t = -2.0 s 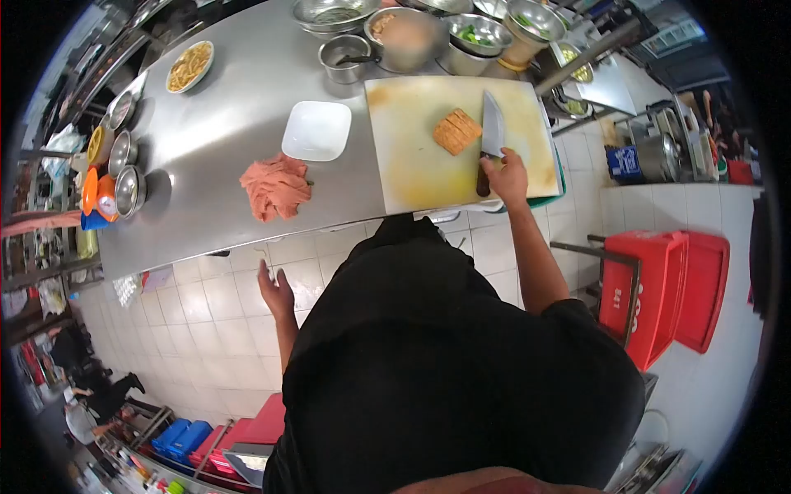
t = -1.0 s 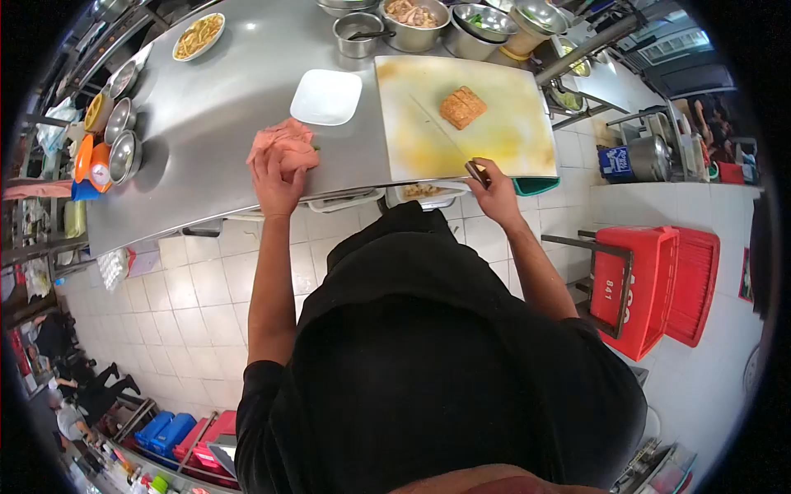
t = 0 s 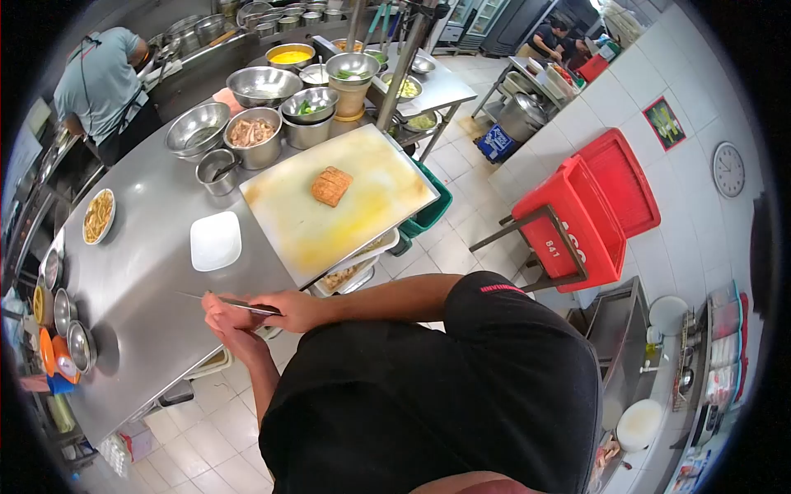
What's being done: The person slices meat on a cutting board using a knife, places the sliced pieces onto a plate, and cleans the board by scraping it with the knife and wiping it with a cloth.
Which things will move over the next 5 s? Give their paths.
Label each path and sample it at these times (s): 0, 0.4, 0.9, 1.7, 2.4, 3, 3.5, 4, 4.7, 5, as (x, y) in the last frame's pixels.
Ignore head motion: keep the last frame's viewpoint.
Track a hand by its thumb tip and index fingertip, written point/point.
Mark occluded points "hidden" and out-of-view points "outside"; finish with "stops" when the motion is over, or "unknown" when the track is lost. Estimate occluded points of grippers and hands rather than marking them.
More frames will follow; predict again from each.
chef's knife with dark handle: (234, 303) (232, 340) (257, 306) (354, 155) (325, 167) (323, 174) (320, 179) (320, 178) (317, 181) (313, 180)
salmon-pink cloth: (231, 314) (220, 325) (198, 319) (214, 299) stops
left hand: (212, 315)/(218, 297) (189, 343)/(202, 317) (173, 336)/(183, 323) (261, 279)/(240, 269) (312, 242)/(296, 230) (296, 244)/(282, 232) (295, 242)/(280, 230) (303, 229)/(290, 217) (320, 204)/(308, 191) (324, 203)/(310, 189)
right hand: (268, 326)/(249, 308) (271, 346)/(245, 332) (305, 309)/(293, 306) (381, 182)/(375, 162) (360, 200)/(352, 179) (357, 204)/(348, 185) (354, 197)/(342, 180) (358, 207)/(349, 191) (361, 207)/(349, 192) (355, 205)/(343, 190)

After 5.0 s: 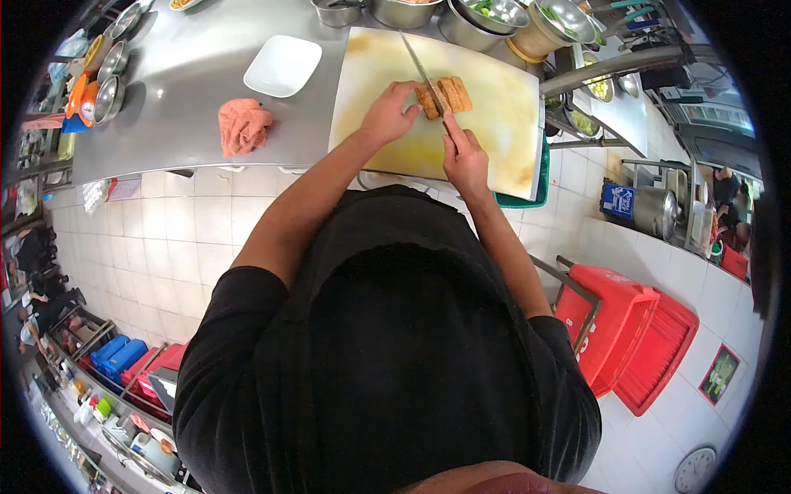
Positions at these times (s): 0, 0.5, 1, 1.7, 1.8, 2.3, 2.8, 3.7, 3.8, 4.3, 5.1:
chef's knife with dark handle: (425, 78) (416, 73) (433, 85) (437, 94) (431, 99) (432, 96) (430, 98) (434, 108) (429, 89) (443, 58) (477, 91)
left hand: (419, 108)/(417, 85) (414, 108)/(409, 86) (395, 113)/(391, 89) (424, 121)/(428, 94) (423, 125)/(427, 99) (419, 126)/(423, 102) (418, 123)/(423, 102) (412, 119)/(416, 99) (414, 123)/(418, 103) (410, 114)/(414, 93) (384, 125)/(384, 103)
right hand: (447, 138)/(447, 114) (442, 131)/(439, 107) (447, 142)/(450, 118) (451, 149)/(454, 124) (449, 154)/(452, 128) (448, 152)/(449, 126) (446, 145)/(446, 117) (453, 150)/(452, 120) (444, 146)/(447, 117) (453, 121)/(460, 93) (481, 146)/(493, 119)

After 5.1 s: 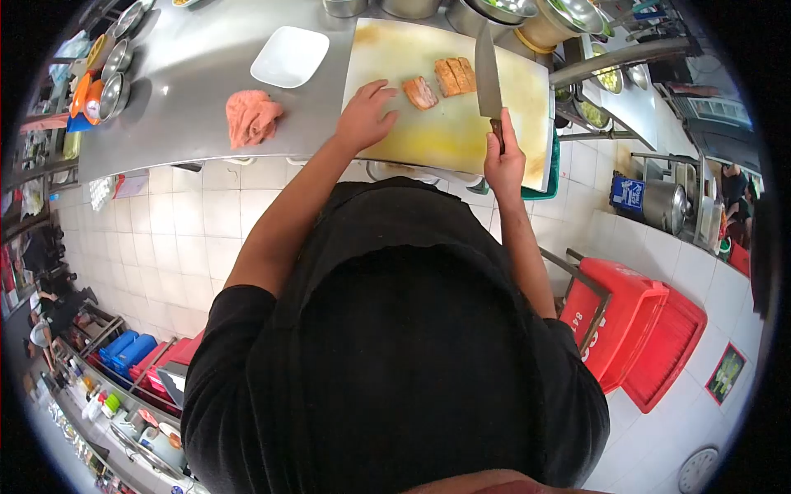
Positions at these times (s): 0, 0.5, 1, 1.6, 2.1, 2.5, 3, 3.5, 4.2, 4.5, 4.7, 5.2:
chef's knife with dark handle: (488, 80) (458, 64) (461, 90) (464, 95) (466, 104) (462, 101) (454, 90) (452, 80) (457, 87) (468, 68) (457, 81) (460, 100)
roast pork belly: (455, 77) (455, 77) (455, 77) (479, 102) (471, 100) (465, 95) (461, 95) (464, 94) (463, 101) (458, 102) (466, 100) (465, 99)
left hand: (394, 115)/(394, 92) (419, 95)/(424, 73) (435, 100)/(435, 76) (443, 117)/(450, 99) (442, 115)/(448, 100) (443, 114)/(448, 99) (433, 107)/(438, 77) (439, 112)/(447, 83) (435, 120)/(444, 94) stops
right hand: (493, 135)/(504, 109) (477, 118)/(478, 90) (479, 129)/(477, 101) (480, 150)/(482, 119) (486, 155)/(485, 124) (481, 148)/(479, 115) (477, 142)/(474, 108) (471, 127)/(472, 88) (473, 131)/(476, 95) (477, 127)/(485, 92) (469, 134)/(476, 99) (478, 143)/(476, 107)

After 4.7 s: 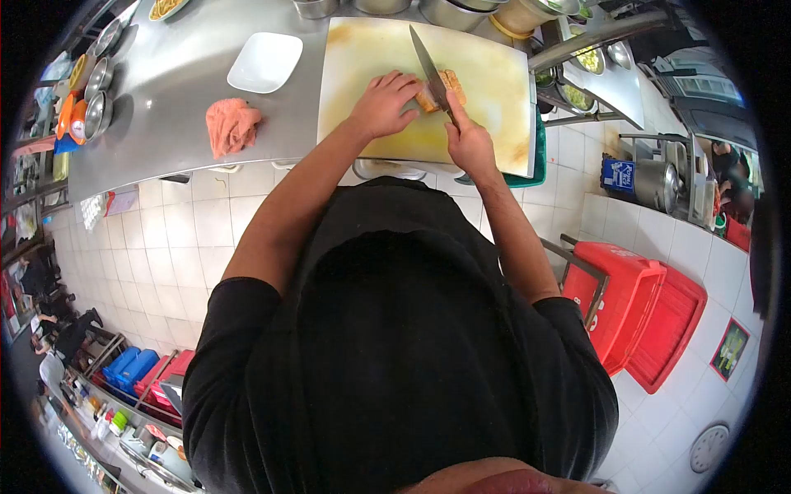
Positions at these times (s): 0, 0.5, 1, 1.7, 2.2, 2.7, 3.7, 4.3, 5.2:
chef's knife with dark handle: (431, 72) (435, 91) (449, 63) (480, 90) (498, 100) (493, 100) (489, 80) (487, 62) (462, 59)
salmon-pink cloth: (232, 126) (232, 126) (232, 126) (256, 116) (299, 115) stops
left hand: (412, 113)/(420, 86) (412, 109)/(419, 85) (398, 103)/(403, 77) (260, 131)/(255, 122) (296, 122)/(286, 107) (421, 85)/(426, 63) (453, 83)/(455, 62) (445, 81)/(446, 60) (439, 80)/(439, 59)
right hand: (447, 124)/(451, 88) (457, 133)/(453, 96) (463, 118)/(470, 82) (493, 143)/(497, 111) (500, 138)/(513, 111) (497, 141)/(505, 116) (500, 124)/(501, 94) (494, 110)/(499, 80) (480, 98)/(477, 68)

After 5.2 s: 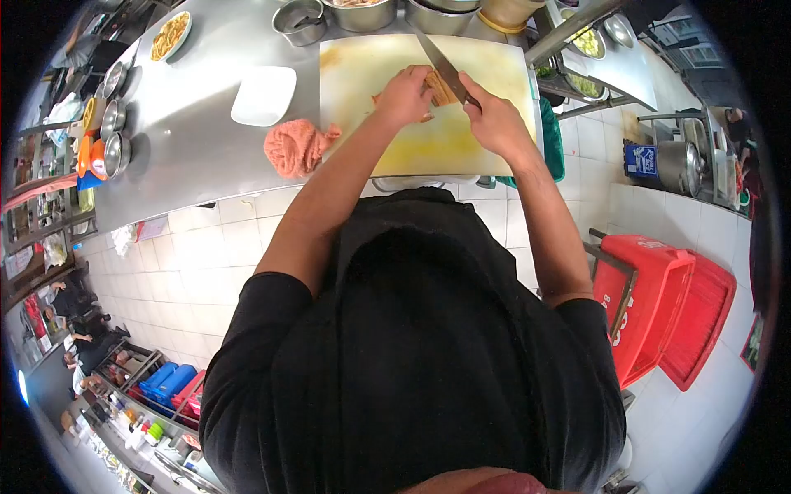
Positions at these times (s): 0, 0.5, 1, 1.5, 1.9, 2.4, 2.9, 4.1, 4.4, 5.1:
chef's knife with dark handle: (445, 68) (445, 69) (451, 78) (458, 78) (443, 84) (443, 79) (477, 122) (475, 86) (465, 79) (460, 86)
roast pork belly: (440, 89) (442, 91) (450, 96) (448, 92) (437, 97) (440, 96) (442, 96) (453, 95) (464, 93) (461, 97)
left hand: (431, 91)/(428, 70) (433, 89)/(432, 76) (435, 91)/(432, 80) (436, 91)/(434, 80) (430, 97)/(422, 73) (434, 98)/(428, 77) (436, 107)/(434, 80) (453, 110)/(455, 88) (454, 108)/(455, 85) (455, 116)/(451, 88)
right hand: (469, 106)/(462, 75) (471, 100)/(463, 73) (490, 101)/(469, 76) (497, 116)/(485, 88) (469, 145)/(465, 112) (476, 144)/(468, 110) (493, 165)/(494, 143) (486, 141)/(491, 107) (477, 137)/(479, 103) (478, 142)/(479, 107)

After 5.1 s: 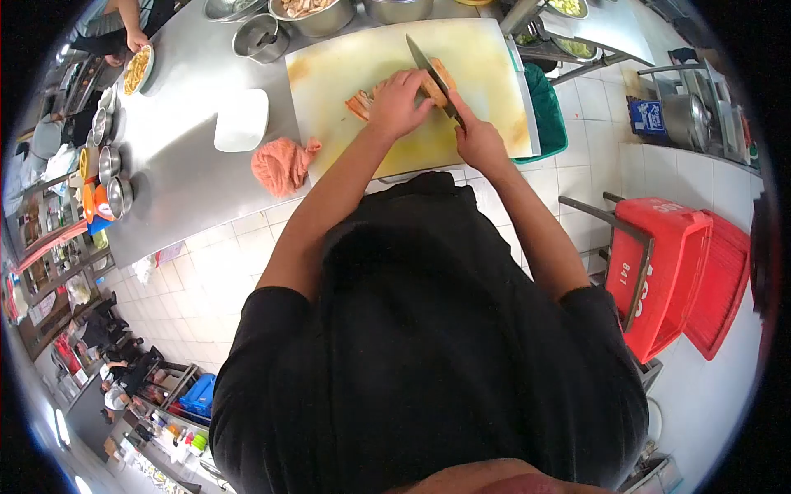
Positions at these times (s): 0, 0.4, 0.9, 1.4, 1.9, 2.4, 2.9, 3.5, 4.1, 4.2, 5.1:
chef's knife with dark handle: (431, 75) (429, 82) (449, 63) (386, 116) (374, 99) (346, 129) (311, 139) (351, 125) (455, 138) (447, 137) (450, 126)
salmon-pink cloth: (281, 164) (281, 164) (281, 164) (279, 163) (276, 166) (271, 170) (206, 204) (185, 194) (215, 169) (214, 170) (229, 168)
roast pork belly: (438, 84) (438, 92) (434, 87) (434, 87) (434, 87) (434, 87) (434, 87) (434, 87) (434, 87) (434, 87) (408, 89)
left hand: (432, 107)/(423, 79) (426, 104)/(419, 76) (397, 117)/(386, 92) (303, 181)/(279, 166) (282, 184)/(275, 172) (279, 185)/(272, 183) (214, 216)/(207, 218) (198, 193)/(188, 192) (237, 162)/(231, 173) (239, 163)/(230, 167) (403, 111)/(379, 85)
right hand: (460, 130)/(455, 94) (458, 127)/(447, 86) (469, 118)/(471, 79) (427, 167)/(418, 129) (407, 137)/(399, 105) (376, 173)/(371, 140) (347, 185)/(340, 150) (384, 181)/(380, 144) (474, 195)/(476, 158) (474, 197)/(475, 159) (478, 170)/(470, 133)

